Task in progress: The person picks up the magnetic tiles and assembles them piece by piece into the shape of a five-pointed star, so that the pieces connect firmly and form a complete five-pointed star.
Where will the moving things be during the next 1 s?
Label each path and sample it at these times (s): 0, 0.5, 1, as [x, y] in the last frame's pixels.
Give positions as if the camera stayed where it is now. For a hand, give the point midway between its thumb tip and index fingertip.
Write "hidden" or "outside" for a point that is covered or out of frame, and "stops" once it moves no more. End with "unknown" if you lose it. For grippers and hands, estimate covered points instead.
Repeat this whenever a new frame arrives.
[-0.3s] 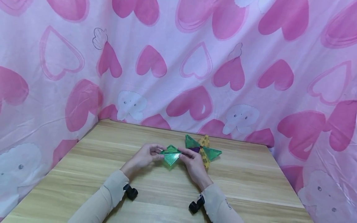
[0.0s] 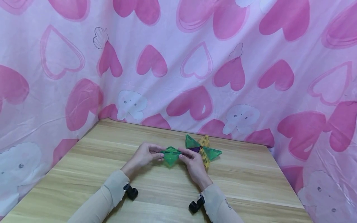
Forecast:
right hand: [179, 153] [180, 151] [218, 134]

